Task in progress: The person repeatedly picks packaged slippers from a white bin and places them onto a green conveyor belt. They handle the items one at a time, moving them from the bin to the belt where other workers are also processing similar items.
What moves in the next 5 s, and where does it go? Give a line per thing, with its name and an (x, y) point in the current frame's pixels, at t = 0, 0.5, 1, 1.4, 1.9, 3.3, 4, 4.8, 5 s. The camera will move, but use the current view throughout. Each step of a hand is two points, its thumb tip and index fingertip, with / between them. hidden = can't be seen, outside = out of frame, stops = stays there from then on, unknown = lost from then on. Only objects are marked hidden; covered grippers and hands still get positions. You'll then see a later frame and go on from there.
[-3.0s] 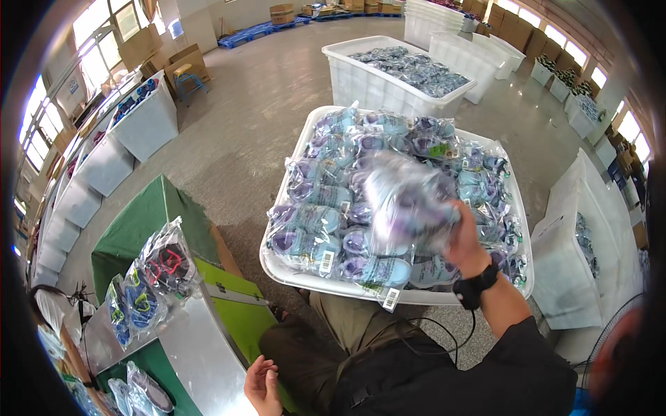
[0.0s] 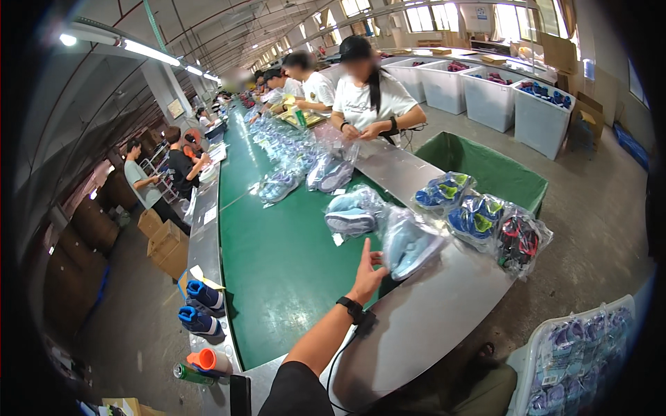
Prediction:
bagged pair of light blue and purple shoes: (410, 242) (410, 242) (413, 240) (419, 303) (425, 287) hidden hidden hidden hidden
bagged pair of light blue and purple shoes: (354, 212) (354, 212) (354, 212) (354, 212) (354, 212) (354, 212) (354, 212) (376, 247) (373, 259)
left hand: (388, 271)/(371, 242) (395, 236)/(379, 231) (408, 256)/(387, 225) (370, 298)/(371, 275) (423, 296)/(389, 273) (482, 381)/(490, 367) (413, 284)/(414, 268) (377, 240)/(357, 227) (368, 258)/(361, 252)

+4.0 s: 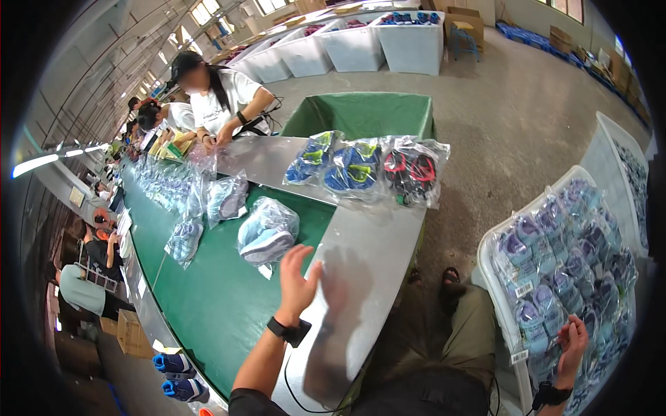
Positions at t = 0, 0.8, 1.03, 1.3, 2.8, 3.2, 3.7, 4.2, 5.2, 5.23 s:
bagged pair of light blue and purple shoes: (267, 232) (277, 242) (278, 256) (300, 307) (551, 365) (550, 366) hidden hidden hidden hidden
bagged pair of light blue and purple shoes: (227, 198) (227, 198) (227, 198) (227, 198) (227, 198) (227, 198) (227, 198) (227, 198) (299, 236) (298, 236)
left hand: (317, 266)/(310, 250) (273, 236)/(253, 232) (272, 258)/(265, 254) (289, 316)/(267, 303) (422, 328)/(429, 315) (391, 318)/(396, 307) (348, 292)/(348, 281) (273, 230)/(262, 222) (288, 244)/(294, 244) (289, 241)/(292, 241)
right hand: (574, 324)/(572, 318) (529, 335)/(530, 327) (515, 334)/(514, 325) (494, 334)/(493, 324) (518, 397)/(522, 389) (534, 366)/(553, 351) (572, 337)/(580, 326) (549, 326)/(554, 320) (519, 331)/(522, 317) (519, 332)/(522, 318)

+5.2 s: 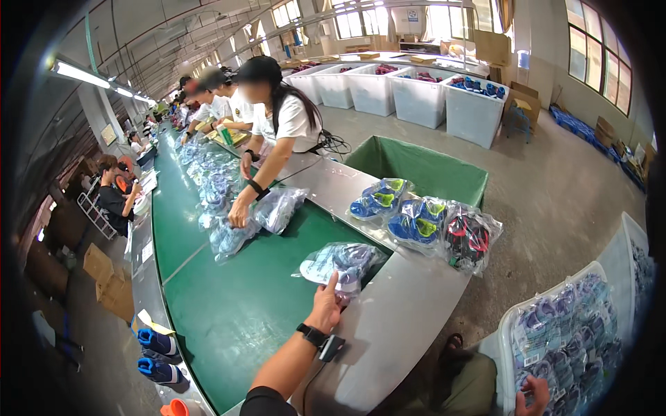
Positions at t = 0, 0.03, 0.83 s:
bagged pair of light blue and purple shoes: (341, 267) (340, 267) (418, 365)
left hand: (336, 272)/(336, 273) (336, 270)/(335, 270) (404, 342)/(419, 337)
right hand: (522, 393)/(527, 381) (521, 393)/(527, 382) (507, 366)/(501, 353)

